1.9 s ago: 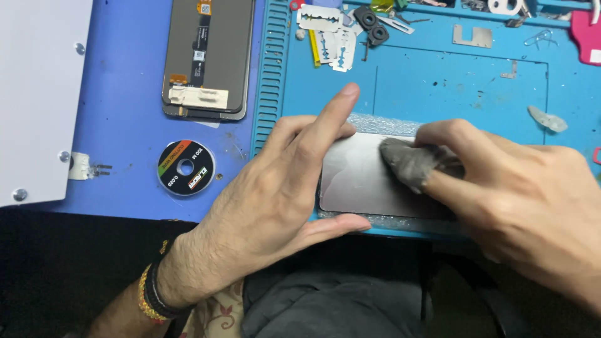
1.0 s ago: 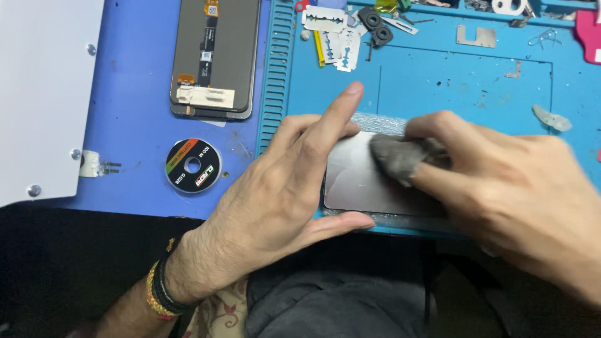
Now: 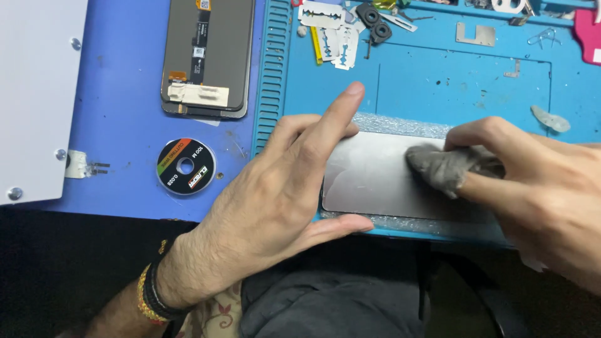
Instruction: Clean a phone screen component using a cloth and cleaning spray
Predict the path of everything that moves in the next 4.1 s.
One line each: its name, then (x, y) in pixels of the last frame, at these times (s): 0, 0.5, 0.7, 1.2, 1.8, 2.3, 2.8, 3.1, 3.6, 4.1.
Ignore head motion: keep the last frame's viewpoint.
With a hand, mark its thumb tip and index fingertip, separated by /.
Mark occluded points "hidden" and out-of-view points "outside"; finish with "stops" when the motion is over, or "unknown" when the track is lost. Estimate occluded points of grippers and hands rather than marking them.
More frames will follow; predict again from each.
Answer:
grey cleaning cloth: (445, 168) (424, 177) (407, 174) (402, 183) (431, 176) (436, 175) (446, 178) (451, 180) (454, 174) (454, 169)
right hand: (514, 199)/(420, 157) (472, 196)/(409, 168) (460, 195)/(403, 165) (452, 196)/(400, 178) (485, 198)/(406, 171) (479, 196)/(411, 164) (492, 203)/(419, 167) (500, 207)/(423, 164) (512, 196)/(425, 164) (508, 197)/(430, 165)

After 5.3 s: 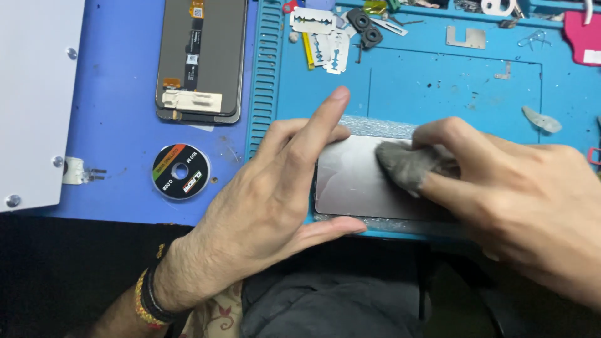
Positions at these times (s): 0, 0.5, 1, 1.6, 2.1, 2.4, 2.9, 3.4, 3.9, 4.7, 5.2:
grey cleaning cloth: (411, 166) (411, 160) (412, 161) (437, 172) (427, 168) (445, 171) (442, 171) (435, 164) (437, 169) (448, 162) (453, 172)
right hand: (472, 200)/(413, 171) (480, 217)/(407, 158) (488, 211)/(411, 157) (500, 206)/(420, 164) (484, 188)/(417, 157) (495, 205)/(418, 159) (499, 195)/(419, 158) (478, 197)/(421, 161) (489, 194)/(416, 158) (492, 189)/(419, 151) (486, 195)/(424, 161)

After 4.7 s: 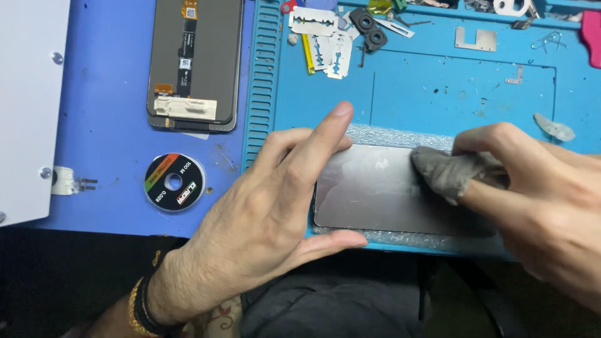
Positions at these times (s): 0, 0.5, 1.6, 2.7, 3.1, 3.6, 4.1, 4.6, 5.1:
grey cleaning cloth: (452, 174) (457, 186) (444, 178) (436, 174) (453, 180) (454, 182) (416, 173) (468, 197) (383, 197)
right hand: (497, 203)/(422, 163) (491, 210)/(426, 173) (469, 204)/(420, 176) (510, 215)/(417, 168) (489, 205)/(421, 170) (523, 212)/(450, 187) (470, 200)/(434, 171) (514, 237)/(444, 186) (441, 227)/(402, 201)

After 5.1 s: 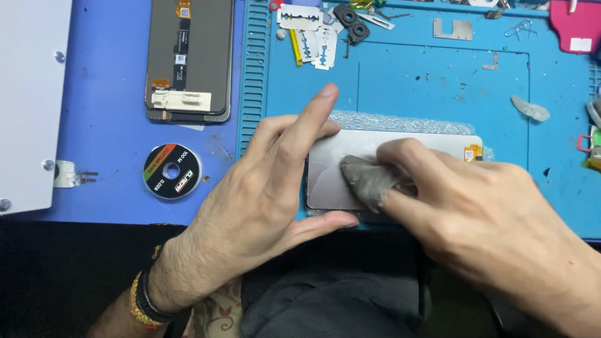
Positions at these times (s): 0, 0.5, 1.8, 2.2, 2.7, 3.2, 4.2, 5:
grey cleaning cloth: (374, 182) (413, 197) (374, 210) (390, 195) (375, 185) (382, 184) (391, 177) (346, 166)
left hand: (362, 224)/(324, 99) (362, 224)/(324, 101) (362, 244)/(333, 107) (364, 246)/(331, 107) (356, 247)/(331, 112) (364, 248)/(333, 113) (359, 228)/(317, 111) (358, 228)/(317, 108)
right hand: (429, 208)/(392, 184) (439, 229)/(395, 201) (421, 235)/(379, 209) (432, 230)/(384, 189) (410, 218)/(372, 189) (419, 215)/(371, 175) (422, 203)/(380, 178) (384, 199)/(364, 173)

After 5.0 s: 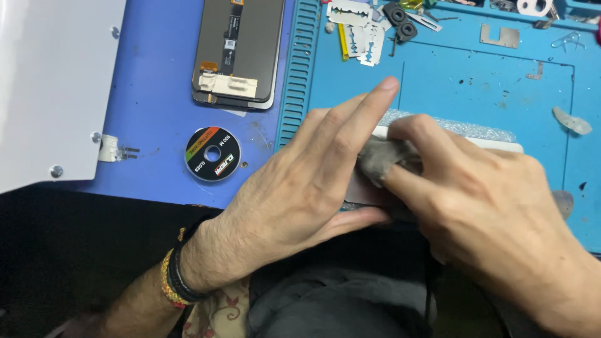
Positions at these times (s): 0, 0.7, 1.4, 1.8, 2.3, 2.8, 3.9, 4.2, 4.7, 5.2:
grey cleaning cloth: (383, 160) (447, 165) (445, 161) (436, 159) (430, 161) (545, 238) outside outside outside outside
left hand: (394, 221)/(382, 95) (395, 222)/(384, 100) (397, 219)/(385, 100) (397, 220)/(386, 97) (399, 218)/(388, 99) (406, 223)/(399, 94) outside outside/(306, 333) outside outside
right hand: (420, 195)/(402, 168) (487, 209)/(439, 166) (478, 202)/(449, 173) (488, 201)/(445, 168) (488, 204)/(431, 160) (534, 260)/(500, 233) outside outside unknown

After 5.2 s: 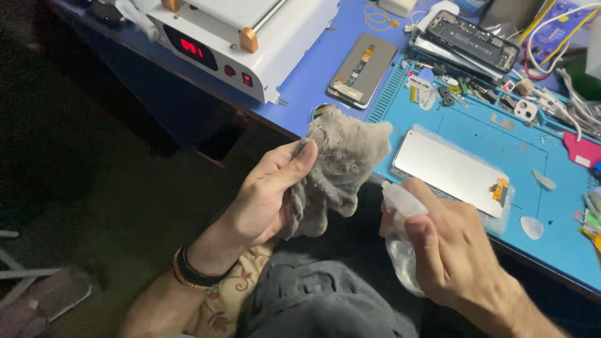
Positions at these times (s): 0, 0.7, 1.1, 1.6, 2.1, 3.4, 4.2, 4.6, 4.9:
grey cleaning cloth: (336, 167) (336, 174) (319, 174) (343, 135) (487, 166) (493, 217) (469, 166) (473, 168) (469, 172)
clear spray bottle: (404, 242) (498, 40) outside outside hidden hidden hidden hidden hidden
left hand: (312, 145)/(348, 135) (313, 139)/(347, 145) (288, 154)/(307, 154) (322, 117)/(349, 117) (480, 132)/(494, 113) (469, 233)/(448, 248) (434, 183)/(456, 90) (429, 197)/(452, 99) (429, 188)/(450, 88)
right hand: (423, 222)/(385, 226) outside outside outside (532, 166)/(472, 149) (479, 198)/(469, 192) (479, 175)/(465, 167) (472, 172)/(465, 170) (477, 178)/(463, 170)

